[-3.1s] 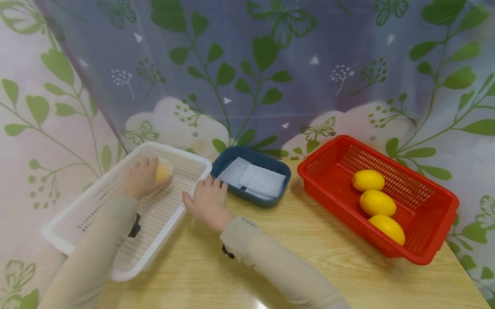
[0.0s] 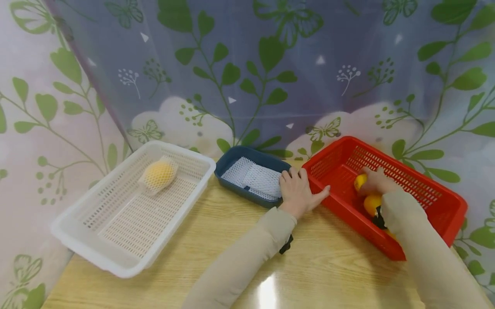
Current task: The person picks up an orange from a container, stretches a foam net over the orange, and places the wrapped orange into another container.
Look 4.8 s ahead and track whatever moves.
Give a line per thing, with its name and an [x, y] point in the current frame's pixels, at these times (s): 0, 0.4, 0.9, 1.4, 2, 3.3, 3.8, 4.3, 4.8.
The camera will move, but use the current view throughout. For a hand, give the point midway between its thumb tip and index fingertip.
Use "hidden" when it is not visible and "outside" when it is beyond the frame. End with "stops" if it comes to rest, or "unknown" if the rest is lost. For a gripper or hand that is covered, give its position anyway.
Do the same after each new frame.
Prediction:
yellow orange: hidden [366, 181] [364, 171] [359, 158] [346, 154] [281, 232] [273, 249] [271, 252] [270, 253]
left hand: [311, 182] [311, 182] [315, 178] [319, 167] [313, 183] [273, 245] stops

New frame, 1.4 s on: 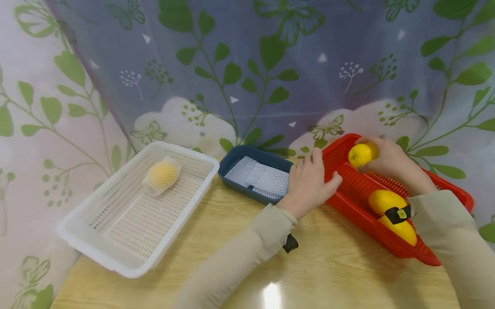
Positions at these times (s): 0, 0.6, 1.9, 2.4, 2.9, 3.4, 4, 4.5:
yellow orange: [363, 155] [351, 152] [287, 231] [278, 248] [276, 251] stops
left hand: [323, 166] [317, 181] [278, 244] [279, 244] [280, 245] stops
right hand: [351, 157] [336, 149] [284, 221] [276, 237] [275, 240] [273, 241] [278, 210] [271, 182]

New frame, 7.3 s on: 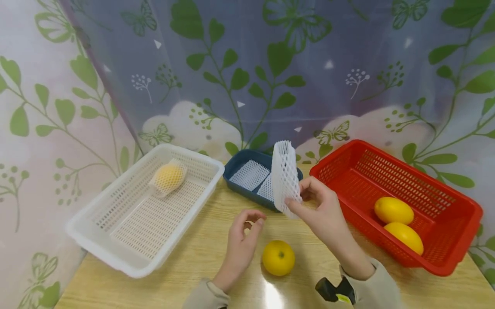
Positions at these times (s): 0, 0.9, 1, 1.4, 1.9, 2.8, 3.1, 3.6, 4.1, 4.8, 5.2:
white foam net sleeve: [285, 178] [281, 225] [283, 234] [280, 241] [281, 250] [281, 246] [280, 254] [279, 255] [281, 256] [280, 257] [275, 254]
left hand: [264, 215] [272, 223] [272, 223] [269, 227] [270, 231] [259, 229] [258, 232] [260, 234] [265, 238] [281, 252] [278, 249]
right hand: [288, 195] [276, 242] [275, 242] [283, 229] [282, 233] [297, 229] [290, 234] [290, 238] [289, 237] [288, 234] [282, 234]

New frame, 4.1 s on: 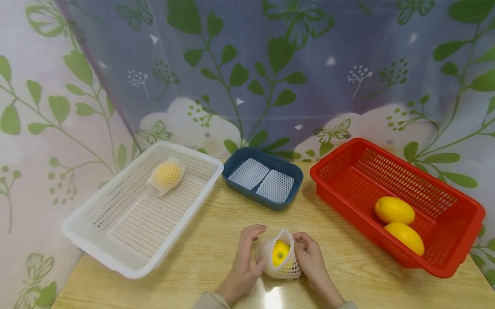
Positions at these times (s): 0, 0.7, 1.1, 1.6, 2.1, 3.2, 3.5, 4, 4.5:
yellow orange: [280, 256] [279, 257] [273, 254] [273, 253] [273, 253] [271, 250] [270, 251] [271, 252] [271, 247]
white foam net sleeve: [280, 257] [279, 258] [274, 255] [273, 255] [273, 255] [271, 253] [271, 252] [271, 255] [272, 250]
left hand: [264, 238] [281, 253] [277, 250] [276, 248] [274, 248] [272, 247] [274, 247] [270, 246] [267, 238]

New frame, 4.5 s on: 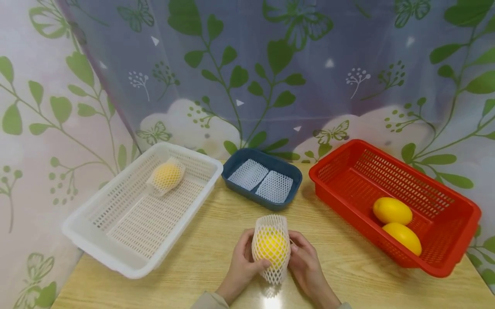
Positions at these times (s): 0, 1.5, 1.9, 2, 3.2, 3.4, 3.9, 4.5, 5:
yellow orange: [271, 246] [274, 240] [267, 241] [266, 242] [212, 233] [200, 220] [181, 180] [183, 173] [192, 181]
white foam net sleeve: [271, 250] [274, 243] [268, 244] [267, 244] [215, 236] [203, 223] [183, 181] [186, 173] [195, 179]
left hand: [267, 238] [266, 233] [267, 234] [268, 234] [222, 223] [211, 212] [191, 176] [191, 170] [200, 178]
right hand: [285, 235] [285, 234] [279, 238] [280, 236] [237, 190] [226, 186] [209, 190] stops

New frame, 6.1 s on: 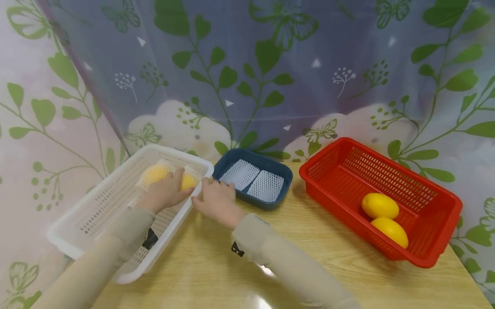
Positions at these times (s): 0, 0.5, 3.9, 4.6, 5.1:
yellow orange: [380, 207] [380, 207] hidden [375, 183] [356, 177]
left hand: [191, 176] [200, 168] [318, 191] [314, 185] [293, 208]
right hand: [203, 188] [221, 185] unknown

